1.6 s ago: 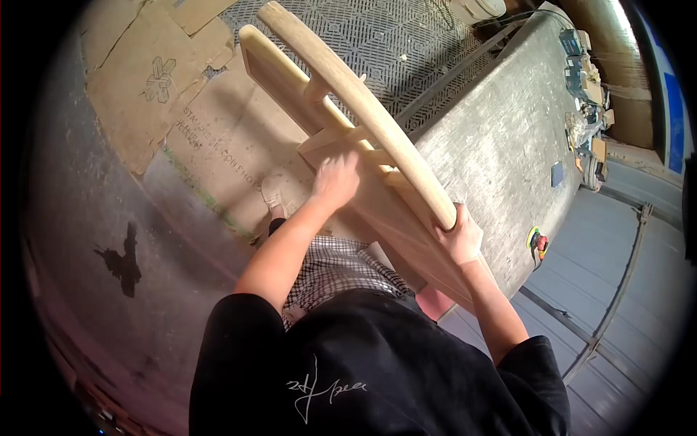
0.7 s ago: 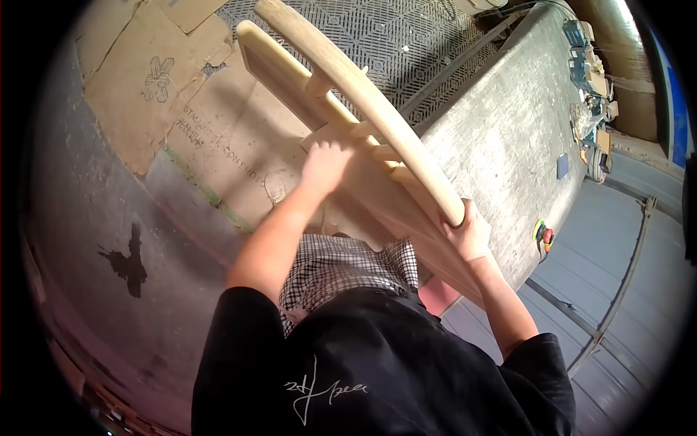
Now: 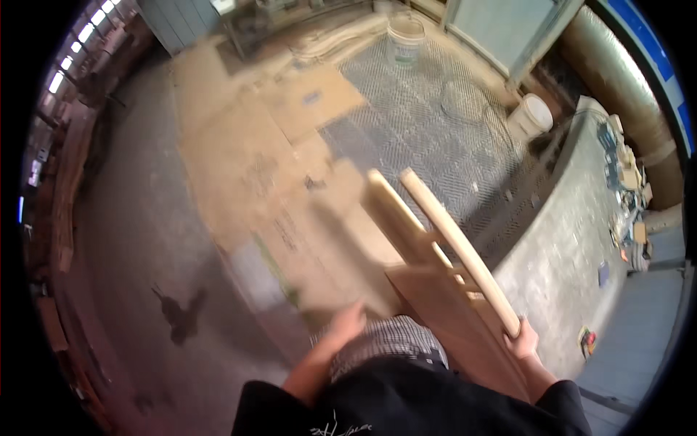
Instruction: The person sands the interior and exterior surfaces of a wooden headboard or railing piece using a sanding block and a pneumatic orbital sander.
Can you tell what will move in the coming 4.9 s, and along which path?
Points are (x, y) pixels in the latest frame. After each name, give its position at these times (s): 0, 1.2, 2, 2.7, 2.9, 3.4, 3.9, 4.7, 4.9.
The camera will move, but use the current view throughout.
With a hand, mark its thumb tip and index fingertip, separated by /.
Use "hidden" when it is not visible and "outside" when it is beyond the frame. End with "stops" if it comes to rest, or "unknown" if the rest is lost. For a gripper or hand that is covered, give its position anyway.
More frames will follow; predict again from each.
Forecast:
wooden headboard: (463, 300) (470, 323) (468, 356) stops
dark air hose: (468, 109) (468, 109) (468, 109) (468, 109) (468, 109) (468, 109) (599, 112) (608, 104) (613, 110)
left hand: (365, 317)/(363, 298) (259, 182)/(262, 182) (361, 65)/(363, 67) (457, 78)/(455, 81) (483, 82)/(480, 83) (554, 110)/(552, 112) (609, 131)/(610, 129) (619, 130)/(617, 128) (618, 132)/(616, 131)
right hand: (505, 333)/(517, 321) (387, 175)/(393, 173) (369, 149)/(370, 158) (484, 123)/(484, 130) (493, 137)/(488, 143) (529, 147)/(525, 151) (543, 168)/(542, 166) (589, 139)/(589, 146) (618, 134)/(621, 148)

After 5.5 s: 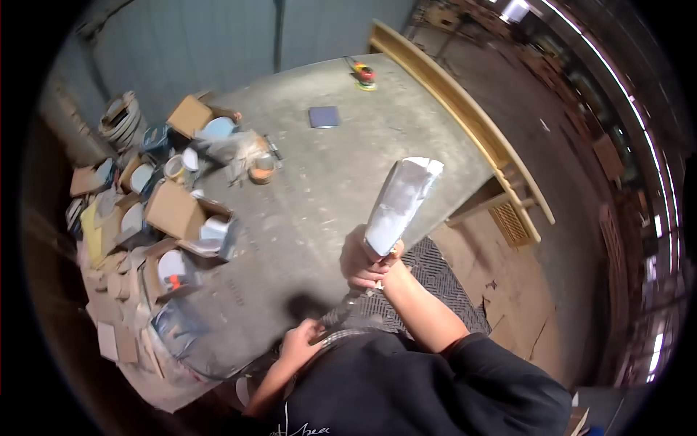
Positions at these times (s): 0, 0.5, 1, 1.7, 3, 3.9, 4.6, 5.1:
red pneumatic sander with narrow pad: (387, 234) (513, 244) (495, 265) (435, 280) (478, 280) (499, 269) (514, 228) (542, 244)
pale blue sandpaper strip: (401, 202) (531, 227) (503, 242) (391, 246) (434, 229) (511, 236) (519, 205) hidden
dark air hose: (332, 322) (489, 311) (484, 325) hidden hidden hidden hidden (508, 261)
left hand: (325, 338)/(319, 327) (272, 366)/(269, 357) (518, 258)/(513, 231) (378, 220)/(386, 225) (433, 247)/(424, 241) (506, 246)/(506, 241) (522, 209)/(520, 210) (489, 267)/(483, 270)
right hand: (395, 257)/(384, 262) (521, 262)/(515, 263) (487, 278)/(485, 270) (428, 302)/(429, 293) (469, 292)/(470, 288) (510, 276)/(509, 272) (518, 229)/(516, 232) (535, 242)/(534, 244)

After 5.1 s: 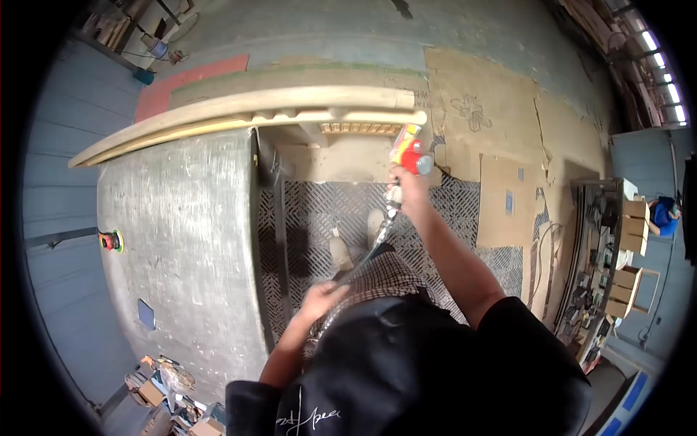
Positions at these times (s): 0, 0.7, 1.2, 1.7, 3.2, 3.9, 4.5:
wooden headboard: (245, 114) (245, 114) (244, 120) (245, 121) (239, 122) (232, 123) (227, 127)
red pneumatic sander with narrow pad: (409, 158) (410, 134) (357, 136) (358, 131) (342, 141) (326, 156) (300, 137)
pale blue sandpaper strip: hidden hidden hidden hidden (329, 126) (316, 133) (283, 128)
dark air hose: (365, 259) (380, 247) (335, 215) (359, 236) (315, 219) (305, 224) (307, 214)
left hand: (347, 289)/(346, 294) (320, 229)/(325, 212) (255, 117)/(242, 88) (254, 119)/(243, 98) (247, 116)/(237, 95) (247, 118)/(238, 95) (237, 120)/(232, 107)
right hand: (392, 166)/(396, 165) (402, 144)/(405, 145) (356, 150)/(360, 146) (349, 143)/(351, 146) (327, 150)/(330, 158) (308, 164)/(310, 171) (290, 148)/(291, 155)

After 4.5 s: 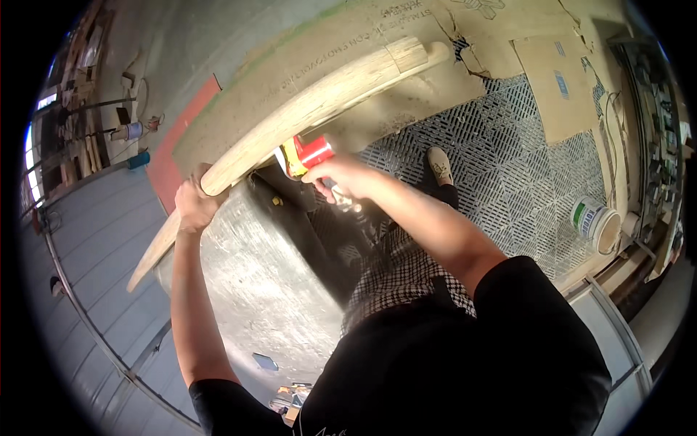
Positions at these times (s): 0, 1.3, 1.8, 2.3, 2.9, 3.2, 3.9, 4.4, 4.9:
wooden headboard: (234, 166) (242, 154) (242, 154) (242, 154) (242, 154) (242, 154) (242, 154) (239, 153) (238, 138)
red pneumatic sander with narrow pad: (308, 156) (356, 200) (377, 194) (380, 197) (379, 198) (357, 212) (275, 320) (262, 316) (262, 316)
dark air hose: (365, 245) (396, 184) (395, 171) (393, 172) (391, 174) (384, 182) (386, 252) (338, 308) (338, 308)
left hand: (228, 184)/(215, 172) (254, 189)/(237, 161) (317, 155)/(280, 139) (325, 162)/(276, 144) (322, 156)/(277, 144) (307, 199)/(292, 189) (311, 314)/(321, 299) (309, 322)/(310, 324) (274, 192)/(236, 173)
right hand: (305, 178)/(312, 184) (371, 220)/(375, 216) (384, 216)/(387, 207) (386, 218)/(390, 209) (386, 218)/(391, 213) (374, 230)/(373, 225) (297, 323)/(296, 315) (287, 152)/(241, 104) (327, 106)/(321, 90)

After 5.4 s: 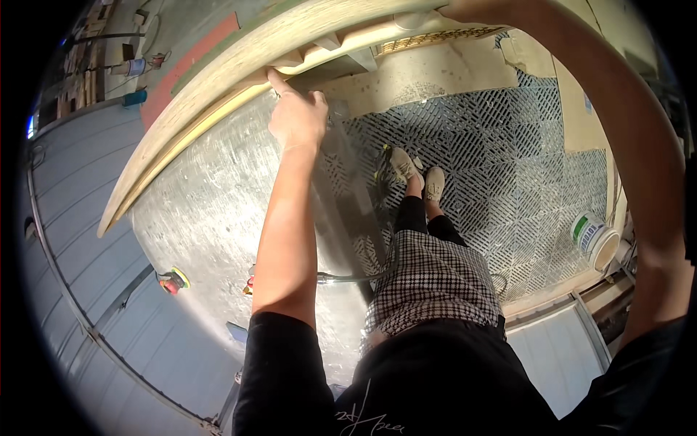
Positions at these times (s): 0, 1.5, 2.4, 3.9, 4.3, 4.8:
wooden headboard: (256, 63) (235, 59) (242, 39) (235, 20) (228, 23) (229, 25)
left hand: (316, 95)/(264, 76) (152, 31)/(162, 41) outside/(152, 2) (142, 9)/(152, 15) (136, 22)/(144, 32) (144, 25)/(154, 32)

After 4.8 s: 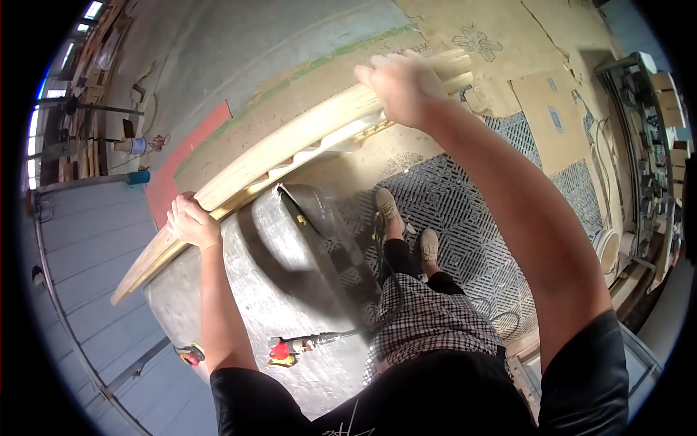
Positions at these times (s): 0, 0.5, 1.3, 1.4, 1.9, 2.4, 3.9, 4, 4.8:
wooden headboard: (251, 174) (238, 237) (261, 176) (244, 194) (216, 195) (215, 227) (276, 302) (276, 302) (294, 232)
flat metal scraper blade: hidden hidden (320, 416) (320, 416) (320, 416) (322, 398) (413, 355) (420, 353) (437, 298)
left hand: (187, 199)/(193, 196) (227, 249)/(211, 243) (356, 379)/(359, 377) (360, 381)/(362, 379) (352, 409)/(350, 408) (321, 398)/(321, 399) (410, 354)/(408, 345) (419, 354)/(419, 345) (289, 257)/(262, 228)
right hand: (381, 88)/(370, 83) (422, 130)/(398, 106) (400, 144)/(365, 112) (363, 165)/(327, 140) (259, 166)/(263, 145) (270, 248)/(249, 209) (420, 353)/(410, 345) (428, 353)/(421, 345) (446, 298)/(446, 290)

